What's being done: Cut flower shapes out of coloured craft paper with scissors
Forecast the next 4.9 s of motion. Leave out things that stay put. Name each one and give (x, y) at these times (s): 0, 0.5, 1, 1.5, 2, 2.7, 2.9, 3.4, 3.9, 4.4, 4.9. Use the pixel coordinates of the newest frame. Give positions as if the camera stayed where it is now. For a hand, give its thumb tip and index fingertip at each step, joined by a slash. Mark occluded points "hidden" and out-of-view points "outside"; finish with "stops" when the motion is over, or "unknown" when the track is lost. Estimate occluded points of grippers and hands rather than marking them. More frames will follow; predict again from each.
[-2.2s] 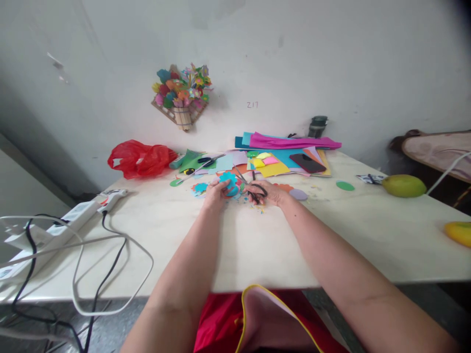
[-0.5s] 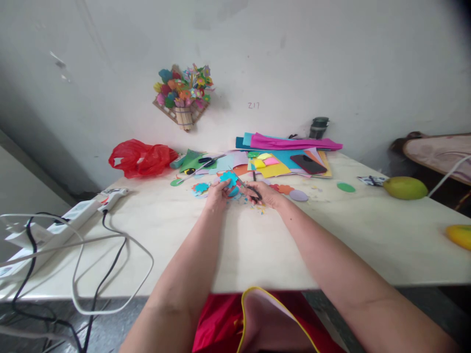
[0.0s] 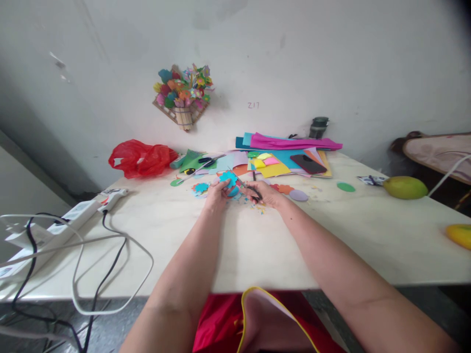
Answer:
black-handled scissors: (249, 187) (250, 186) (250, 187) (249, 186) (250, 188) (249, 187) (250, 187) (250, 187) (250, 187) (251, 177) (250, 176)
blue paper flower: (230, 183) (231, 184) (232, 184) (232, 185) (231, 186) (233, 186) (233, 186) (233, 186) (233, 186) (237, 190) (240, 192)
left hand: (231, 179)/(223, 182) (233, 181)/(228, 180) (235, 184)/(229, 182) (234, 185)/(228, 183) (234, 186)/(229, 186) (236, 187)/(230, 188) (237, 187)/(231, 187) (236, 187)/(231, 187) (236, 187)/(230, 186) (241, 192)/(235, 190) (244, 194)/(238, 192)
right hand: (237, 190)/(246, 194) (239, 190)/(248, 194) (242, 193)/(248, 195) (242, 193)/(246, 197) (245, 191)/(248, 196) (249, 193)/(251, 196) (248, 194)/(252, 194) (250, 195)/(253, 194) (248, 194)/(251, 194) (246, 190)/(247, 185) (245, 187)/(245, 179)

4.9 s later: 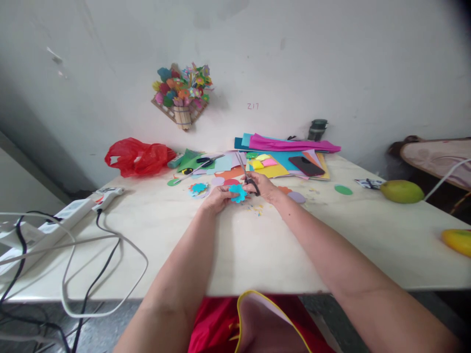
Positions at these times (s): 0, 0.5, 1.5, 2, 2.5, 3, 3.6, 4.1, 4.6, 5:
black-handled scissors: (247, 177) (246, 178) (246, 187) (247, 188) stops
blue paper flower: (238, 193) (232, 187) stops
left hand: (241, 195)/(236, 193) (235, 186)/(230, 187) (230, 182)/(223, 184) (230, 183)/(224, 184) (229, 183)/(223, 185) (228, 182)/(222, 183) (229, 180)/(222, 181) (230, 181)/(223, 182) (231, 184)/(225, 185) (232, 185)/(227, 185)
right hand: (243, 189)/(243, 180) (239, 189)/(242, 183) (237, 195)/(246, 197) (239, 195)/(246, 197) (239, 192)/(247, 195) (239, 193)/(247, 196) (234, 189)/(241, 194) (236, 190)/(244, 194) (239, 197)/(247, 198) (240, 199)/(247, 198)

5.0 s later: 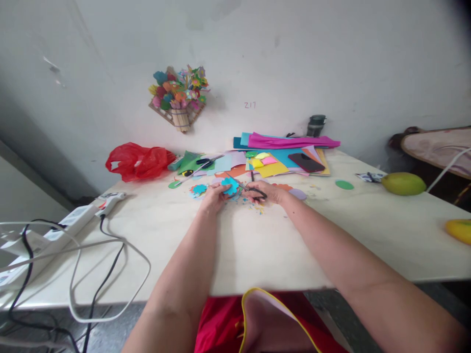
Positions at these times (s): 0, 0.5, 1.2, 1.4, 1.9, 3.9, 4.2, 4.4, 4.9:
black-handled scissors: (249, 189) (249, 189) (249, 189) (248, 188) (248, 186) (240, 188) (240, 186) (245, 180) (254, 174)
right hand: (241, 198)/(248, 197) (241, 199)/(249, 197) (240, 196)/(248, 197) (240, 194)/(247, 196) (239, 187)/(246, 193) (231, 182)/(237, 190) (231, 182)/(238, 189) (234, 181)/(243, 186) (243, 181)/(248, 176)

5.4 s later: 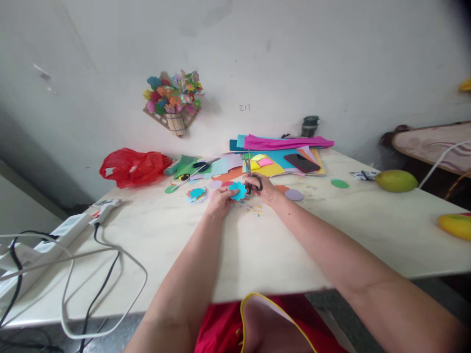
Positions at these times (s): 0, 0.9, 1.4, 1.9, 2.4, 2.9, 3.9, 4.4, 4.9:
black-handled scissors: (252, 176) (249, 174) (248, 175) (251, 174) (249, 175) (248, 176) (248, 176) (248, 176) (247, 186)
blue paper flower: (238, 191) (236, 189) (233, 186) (236, 189) (237, 190) (235, 188) (234, 187) (231, 187) (229, 187)
right hand: (244, 178)/(245, 180) (241, 184)/(244, 178) (241, 185)/(243, 179) (241, 182)/(246, 176) (241, 185)/(245, 178) (241, 186)/(243, 178) (241, 185)/(244, 177) (239, 186)/(243, 180) (240, 193)/(246, 196)

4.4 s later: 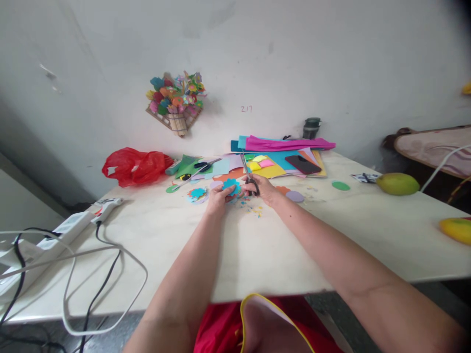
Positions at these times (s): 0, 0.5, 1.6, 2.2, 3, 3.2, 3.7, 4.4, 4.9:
black-handled scissors: (249, 176) (248, 187) (246, 190) (246, 190) (249, 185) (250, 181) (248, 183) (247, 196) (247, 196)
left hand: (238, 186)/(233, 188) (236, 185)/(231, 185) (234, 184)/(229, 184) (233, 184)/(228, 184) (239, 189)/(236, 188) (238, 189)/(236, 187) (237, 185)/(236, 188) (232, 178)/(235, 188) (233, 179)/(235, 189)
right hand: (240, 186)/(244, 181) (241, 194)/(247, 197) (235, 197)/(243, 196) (236, 195)/(242, 195) (242, 191)/(249, 195) (243, 188)/(251, 191) (247, 190)/(247, 185) (243, 183)/(244, 188) (238, 193)/(237, 190)

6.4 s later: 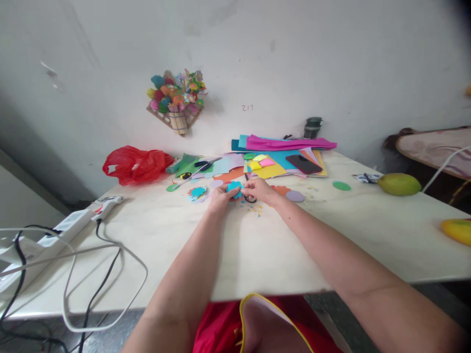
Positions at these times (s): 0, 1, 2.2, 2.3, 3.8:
black-handled scissors: (247, 196) (244, 185) (244, 189) (244, 189) (248, 188)
blue paper flower: (234, 190) (225, 187) stops
left hand: (242, 187)/(239, 190) (228, 179)/(226, 182) (230, 181)/(225, 183) (230, 180)/(225, 183) (228, 177)/(225, 182)
right hand: (239, 190)/(245, 193) (245, 190)/(243, 186) (240, 193)/(245, 197) (241, 193)/(244, 197) (250, 193)/(251, 189)

